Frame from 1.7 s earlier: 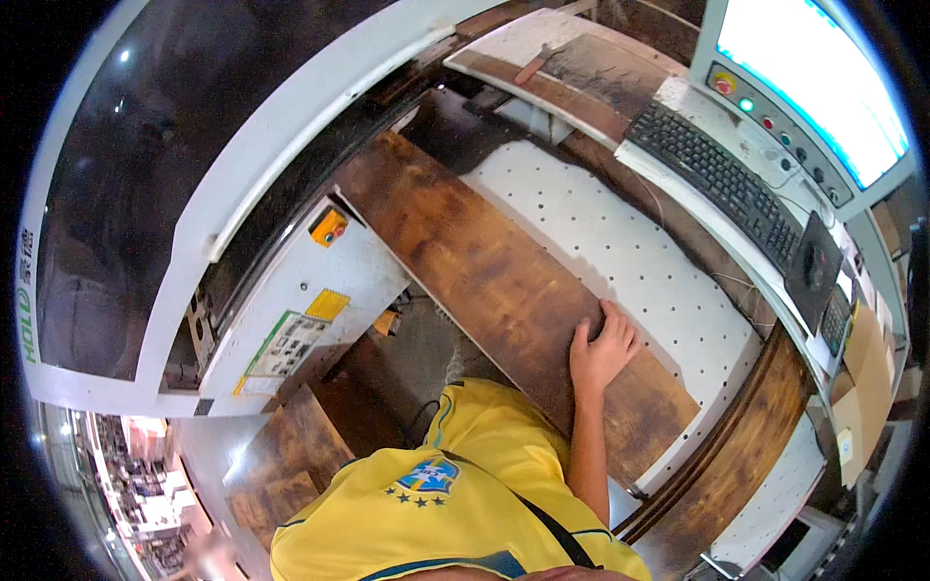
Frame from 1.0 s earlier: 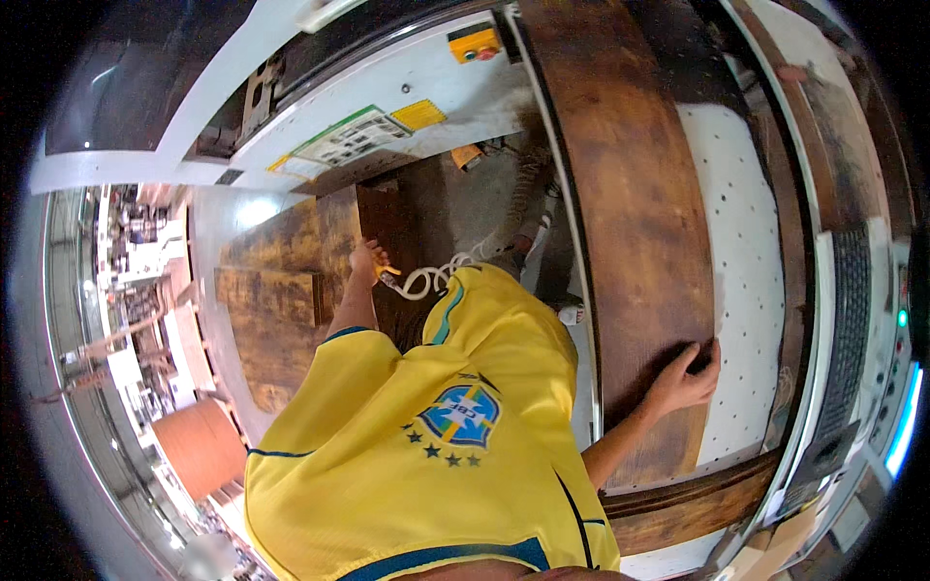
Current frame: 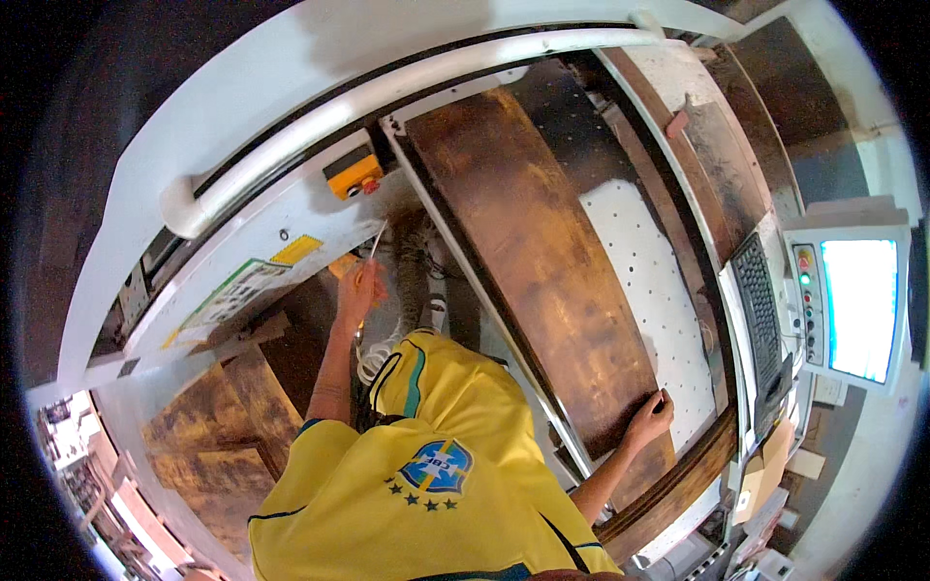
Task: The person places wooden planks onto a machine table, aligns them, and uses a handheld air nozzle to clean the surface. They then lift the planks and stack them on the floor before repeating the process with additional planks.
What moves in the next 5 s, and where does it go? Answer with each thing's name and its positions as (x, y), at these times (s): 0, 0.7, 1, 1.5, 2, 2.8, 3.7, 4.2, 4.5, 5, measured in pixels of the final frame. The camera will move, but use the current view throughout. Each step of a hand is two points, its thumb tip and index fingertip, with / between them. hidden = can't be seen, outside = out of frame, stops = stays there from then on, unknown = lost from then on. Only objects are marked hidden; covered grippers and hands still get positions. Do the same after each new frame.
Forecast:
yellow air blow gun: (366, 276) (590, 346) (598, 360) (603, 355) (606, 353) (605, 344) (597, 321) (396, 168) (182, 140) (199, 168)
left hand: (371, 261)/(382, 272) (619, 336)/(606, 354) (618, 344)/(602, 364) (609, 325)/(596, 347) (613, 318)/(599, 343) (618, 311)/(596, 326) (619, 289)/(593, 299) (410, 74)/(410, 100) (177, 111)/(190, 103) (209, 147)/(181, 149)
right hand: (661, 393)/(664, 393) (653, 392)/(655, 390) (649, 391)/(652, 388) (647, 387)/(650, 386) (648, 387)/(651, 384) (647, 385)/(652, 384) (648, 387)/(653, 384) (647, 387)/(652, 385) (646, 386)/(651, 384) (687, 401)/(694, 398)

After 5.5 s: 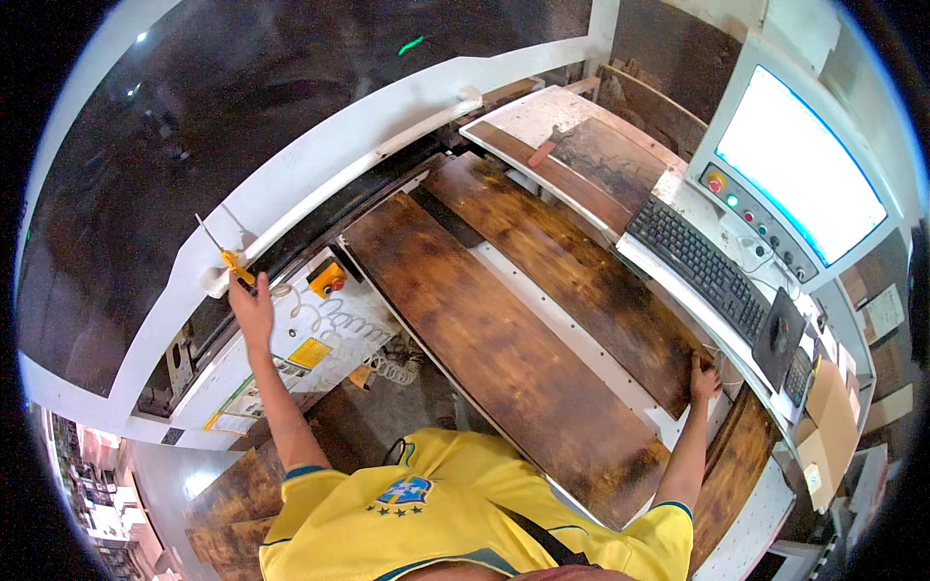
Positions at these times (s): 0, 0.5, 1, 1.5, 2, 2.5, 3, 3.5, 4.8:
drilled brown wooden plank: (578, 269) (593, 299) (591, 417) outside outside (672, 531) (722, 505) stops
long brown wooden plank: (501, 349) (501, 349) (501, 349) (501, 349) (501, 349) (501, 349) (501, 349) (506, 335) (496, 322)
left hand: (260, 275)/(237, 268) (451, 303)/(444, 274) (520, 350)/(561, 329) (530, 514)/(558, 538) (634, 544)/(652, 573) (629, 510)/(655, 499) (486, 434)/(491, 412) (426, 340)/(421, 323) (420, 298)/(424, 312)
right hand: (691, 355)/(712, 368) (711, 392)/(720, 385) outside unknown

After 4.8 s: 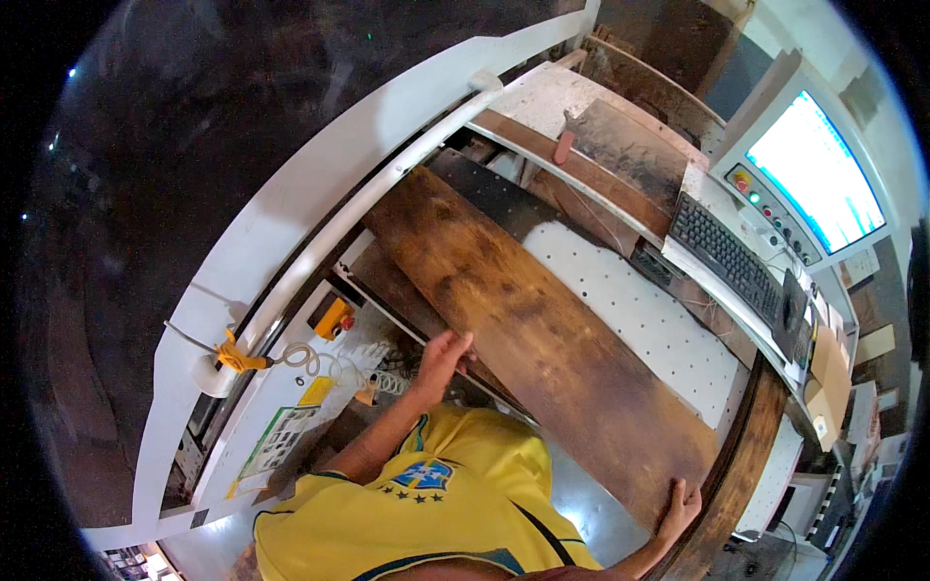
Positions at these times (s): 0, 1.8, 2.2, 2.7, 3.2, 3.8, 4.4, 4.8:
long brown wooden plank: (545, 341) (569, 252) (563, 242) (555, 233) (556, 231) (542, 227) (528, 212) (528, 212)
left hand: (469, 335)/(472, 348) (487, 246)/(443, 211) (469, 237)/(444, 198) (464, 230)/(433, 188) unknown
right hand: (687, 477)/(682, 487) (657, 374)/(674, 347) (651, 368)/(666, 336) (642, 360)/(660, 327) (641, 360)/(659, 328) (643, 344)/(662, 321) (534, 477)/(537, 470) (591, 551)/(601, 549)

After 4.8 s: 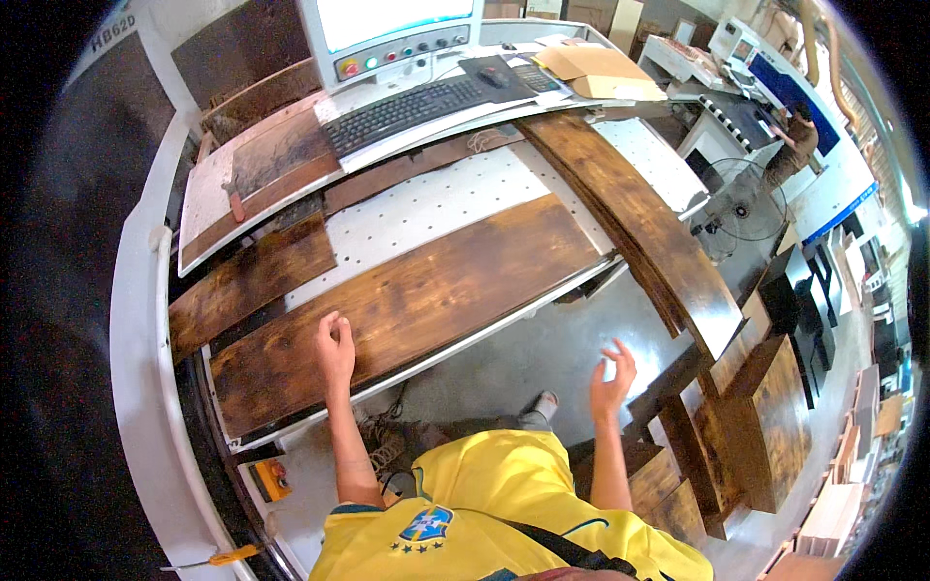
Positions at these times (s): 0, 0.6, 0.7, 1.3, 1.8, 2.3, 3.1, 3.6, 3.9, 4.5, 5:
drilled brown wooden plank: (642, 215) (639, 232) (645, 241) (640, 250) (592, 249) (594, 242) (647, 257) (633, 253) (620, 233) (636, 226) (683, 292)
stack of brown wooden planks: (634, 221) (634, 221) (640, 246) (639, 251) (594, 247) (595, 239) (645, 258) (634, 253) (622, 234) (638, 227) (679, 292)
left hand: (348, 317)/(346, 314) (655, 319)/(631, 311) (670, 311)/(650, 310) (645, 273)/(607, 267) (546, 143)/(534, 151) (548, 152)/(530, 161) (658, 303)/(627, 295) (652, 293)/(638, 299) (648, 294)/(634, 297) (661, 306)/(637, 304) (645, 240)/(629, 232)
right hand: (606, 364)/(606, 355) (702, 284)/(712, 280) (699, 284)/(702, 286) (700, 284)/(699, 280) (625, 175)/(617, 170) (614, 164)/(604, 162) (714, 320)/(731, 294) (689, 324)/(682, 324) (673, 302)/(673, 308) (692, 309)/(678, 308) (735, 392)/(722, 390)

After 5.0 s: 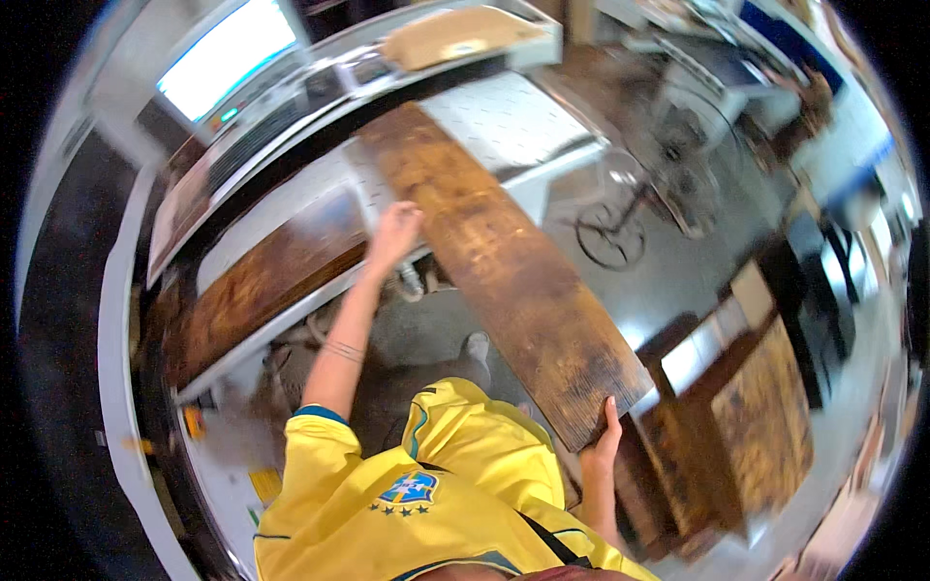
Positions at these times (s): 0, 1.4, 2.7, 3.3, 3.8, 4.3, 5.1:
drilled brown wooden plank: (497, 264) (542, 322) (664, 424) (641, 454) (635, 453) (628, 455) (639, 454)
stack of brown wooden planks: (497, 264) (542, 322) (664, 424) (641, 454) (635, 453) (628, 455) (639, 454)
left hand: (422, 212)/(416, 206) (424, 117)/(409, 137) (631, 219)/(604, 216) (599, 299)/(577, 295) (591, 302)/(574, 310) (595, 304)/(580, 311) (602, 307)/(584, 313)
right hand: (612, 401)/(600, 394) (650, 452)/(626, 461) (687, 560)/(661, 566) (680, 529)/(667, 541) (675, 521)/(672, 531) (652, 520)/(646, 511) (669, 519)/(667, 538)

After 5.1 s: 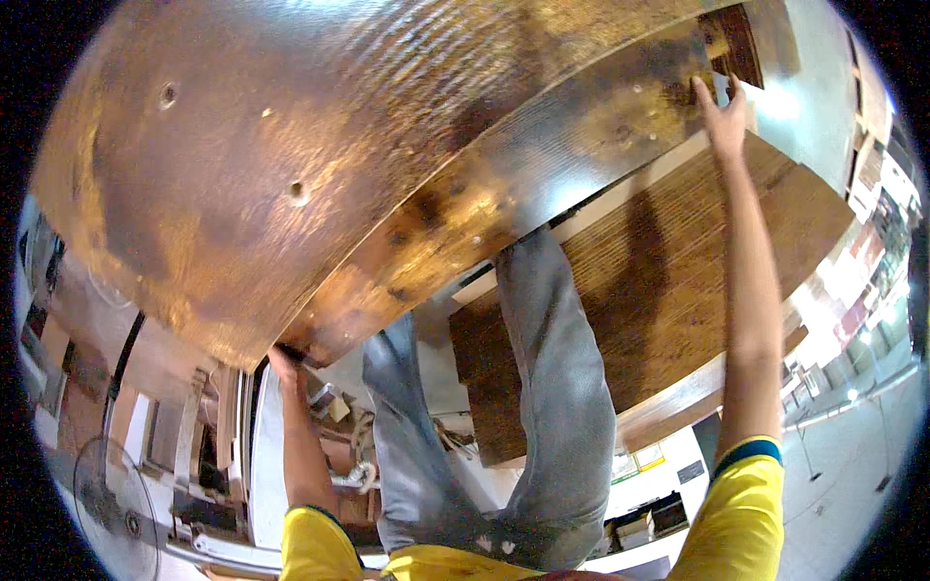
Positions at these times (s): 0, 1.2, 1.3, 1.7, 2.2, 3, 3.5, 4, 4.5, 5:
drilled brown wooden plank: (509, 196) (529, 216) (538, 214) (527, 182) (531, 170) hidden hidden hidden hidden hidden
stack of brown wooden planks: (509, 196) (529, 222) (538, 219) (522, 188) (519, 182) (511, 191) (505, 198) (534, 172) (535, 180) (401, 274)
right hand: (695, 82)/(729, 85) (704, 60)/(706, 71) (713, 67)/(717, 81) (687, 119)/(672, 132) (703, 60)/(684, 74) (611, 131)/(583, 118) (442, 235)/(411, 229) (454, 239)/(425, 233) (460, 238)/(431, 231) (424, 281)/(404, 276)

